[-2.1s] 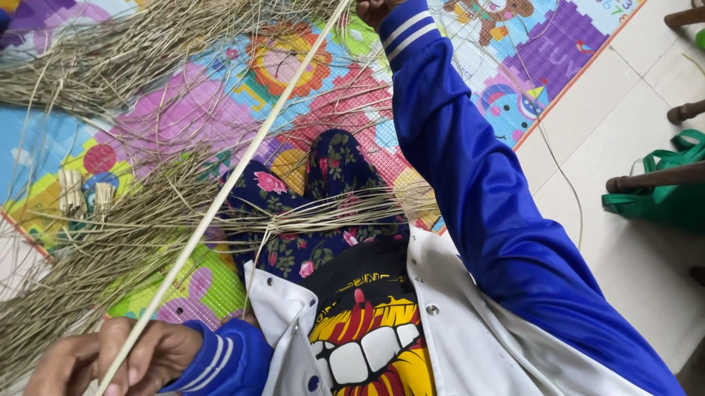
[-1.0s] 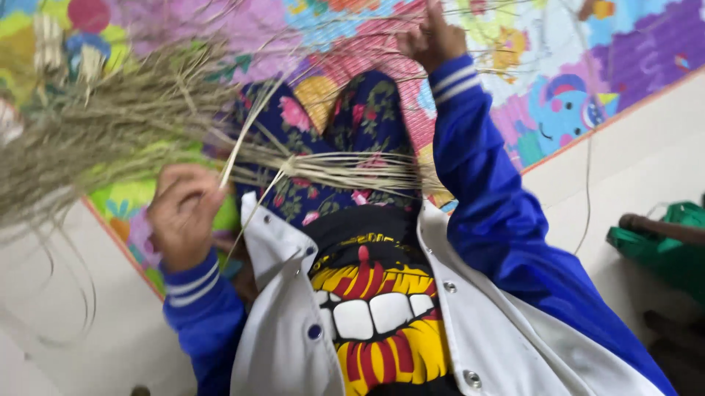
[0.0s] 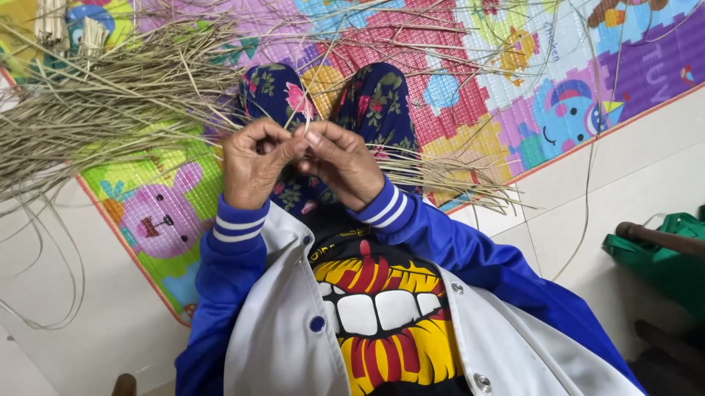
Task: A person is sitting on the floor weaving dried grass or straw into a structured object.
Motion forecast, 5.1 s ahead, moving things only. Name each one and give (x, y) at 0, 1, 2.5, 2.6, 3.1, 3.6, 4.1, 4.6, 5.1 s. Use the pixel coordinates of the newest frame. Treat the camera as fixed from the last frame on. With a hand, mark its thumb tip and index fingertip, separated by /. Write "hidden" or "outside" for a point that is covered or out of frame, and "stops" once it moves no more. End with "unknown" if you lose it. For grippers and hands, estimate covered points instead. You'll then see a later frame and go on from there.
partly woven straw bundle: (308, 157) (308, 157) (289, 162) (290, 162) (293, 163) (290, 161) (296, 160) (288, 158) (289, 159)
long single straw strip: (306, 116) (245, 98) hidden hidden hidden hidden hidden hidden hidden
left hand: (308, 144)/(294, 144) (273, 167)/(257, 135) (284, 166)/(277, 168) (285, 167)/(279, 169) (289, 169)/(284, 169) (298, 171)/(292, 166) (293, 171)/(286, 168) stops
right hand: (311, 132)/(300, 134) (290, 135)/(275, 131) (295, 156)/(295, 155) (295, 157)/(296, 157) (301, 156)/(303, 154) (289, 162)/(291, 161) (304, 148)/(303, 145) (288, 162)/(278, 158) (286, 159)/(285, 158)

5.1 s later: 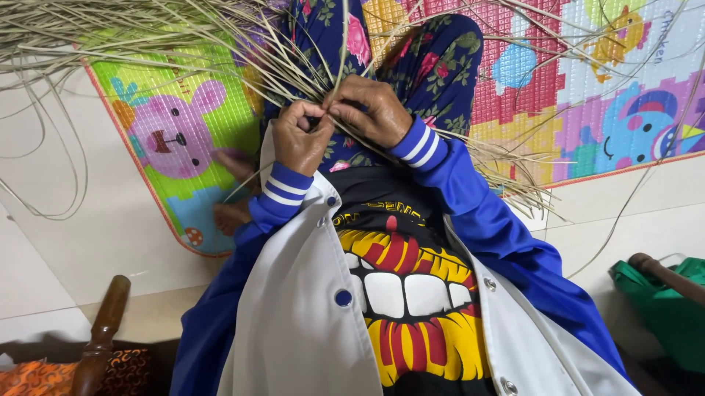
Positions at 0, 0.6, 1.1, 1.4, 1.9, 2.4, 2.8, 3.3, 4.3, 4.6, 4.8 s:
partly woven straw bundle: (329, 109) (333, 112) (335, 114) (339, 114) (340, 118) (341, 121) (341, 119) (338, 118) (339, 110) (341, 108) (336, 103)
left hand: (329, 121)/(324, 117) (328, 120)/(327, 115) (327, 120)/(324, 116) (329, 122)/(326, 115) (335, 128)/(333, 124) (334, 129)/(332, 125) (336, 128)/(337, 123) (328, 124)/(327, 123) (335, 112)/(328, 111) (335, 111)/(329, 116) (330, 107)/(327, 115)
right hand: (329, 109)/(328, 108) (333, 129)/(333, 128) (348, 126)/(345, 119) (341, 131)/(342, 125) (341, 138)/(344, 132) (345, 137)/(345, 130) (344, 132)/(343, 125) (341, 122)/(343, 108) (343, 117)/(339, 116) (411, 126)/(405, 120) (566, 147)/(571, 143)

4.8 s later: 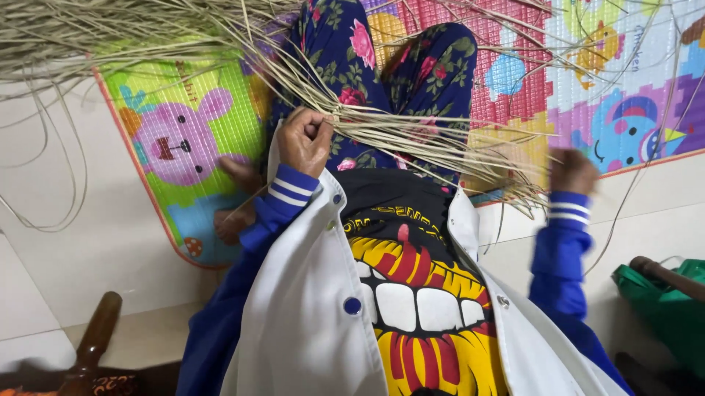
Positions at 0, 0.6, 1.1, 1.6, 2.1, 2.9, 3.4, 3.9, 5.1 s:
partly woven straw bundle: (338, 118) (344, 120) (337, 124) (342, 120) (341, 122) (327, 120) (331, 122) (335, 118) (320, 115)
left hand: (332, 121)/(329, 129) (338, 126)/(329, 128) (304, 104)/(301, 109) (321, 127)/(327, 109) (319, 130)/(316, 123) (310, 114)/(306, 128) (323, 114)/(310, 124) (331, 117)/(314, 124) (324, 121)/(315, 117)
right hand: (552, 159)/(556, 155) (361, 177)/(360, 154) (344, 144)/(351, 145) (350, 139)/(352, 135) (350, 140)/(352, 136) (333, 155)/(357, 104) (360, 155)/(364, 119) (476, 231)/(483, 206) (324, 118)/(315, 106)

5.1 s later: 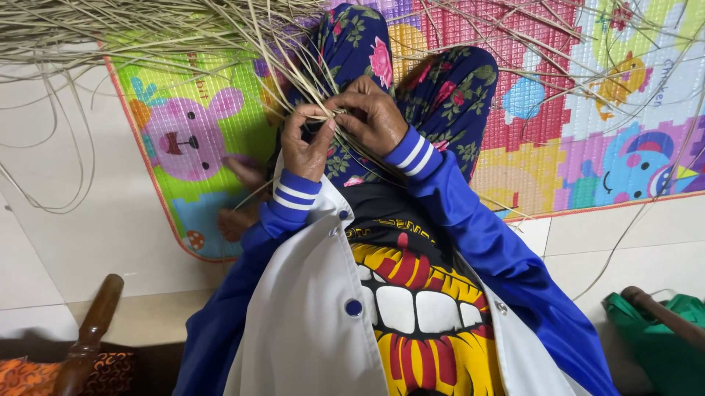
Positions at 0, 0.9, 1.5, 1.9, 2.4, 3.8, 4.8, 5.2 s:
left hand: (334, 120)/(326, 115) (331, 117)/(322, 118) (331, 119)/(319, 111) (320, 123)/(312, 120) (320, 127)/(312, 120) (323, 127)/(321, 121) (308, 118)/(294, 113) (108, 109)/(84, 105)
right hand: (334, 118)/(327, 104) (333, 121)/(330, 113) (333, 119)/(332, 113) (332, 118)/(327, 111) (332, 124)/(334, 120) (333, 116)/(333, 115) (333, 124)/(336, 122) (339, 125)/(341, 122)

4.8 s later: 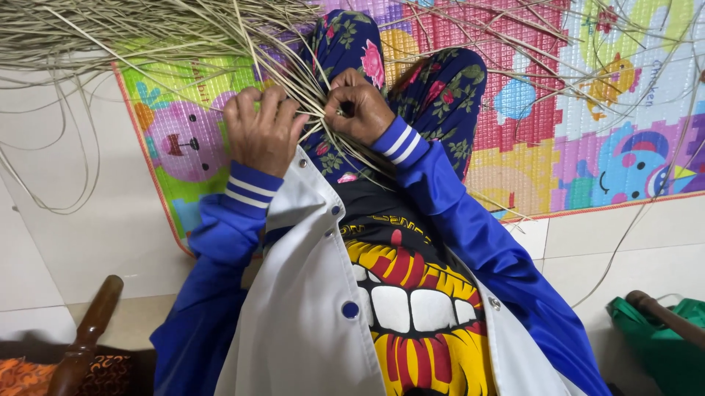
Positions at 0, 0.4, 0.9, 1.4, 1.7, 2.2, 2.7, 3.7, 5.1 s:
partly woven straw bundle: (324, 112) (333, 112) (330, 114) (329, 115) (330, 117) (328, 114) (325, 103) (328, 106) (343, 116)
left hand: (304, 115)/(290, 109) (108, 105)/(84, 100) (323, 117)/(310, 117) (323, 115)/(317, 117) (323, 122)/(318, 122) (323, 123)/(318, 124) (325, 120)/(319, 124) (333, 123)/(326, 125) (332, 117)/(332, 115)
right hand: (329, 120)/(332, 118) (336, 122)/(337, 119) (335, 123)/(337, 120) (338, 121)/(330, 114) (338, 122)/(338, 119) (336, 122)/(339, 121) (329, 106)/(332, 97) (329, 111)/(315, 89) (380, 121)/(370, 116)

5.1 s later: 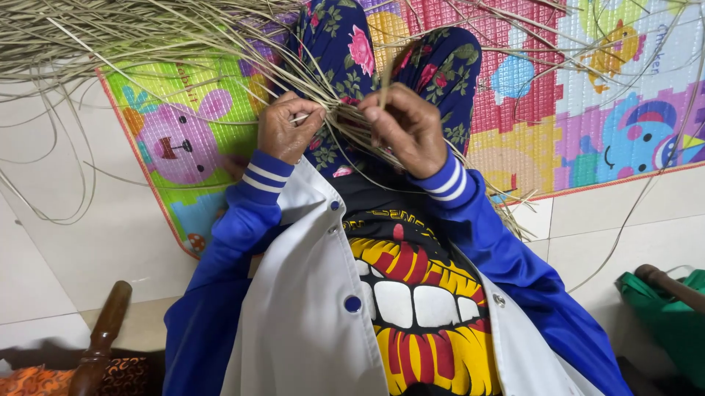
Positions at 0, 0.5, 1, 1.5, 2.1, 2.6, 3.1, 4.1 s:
right hand: (368, 115)/(359, 111) (343, 144)/(347, 139) (340, 129)/(343, 124) (323, 113)/(339, 109) (338, 139)/(340, 132) (342, 144)/(341, 131) (339, 138)/(342, 131) (319, 120)/(323, 122)

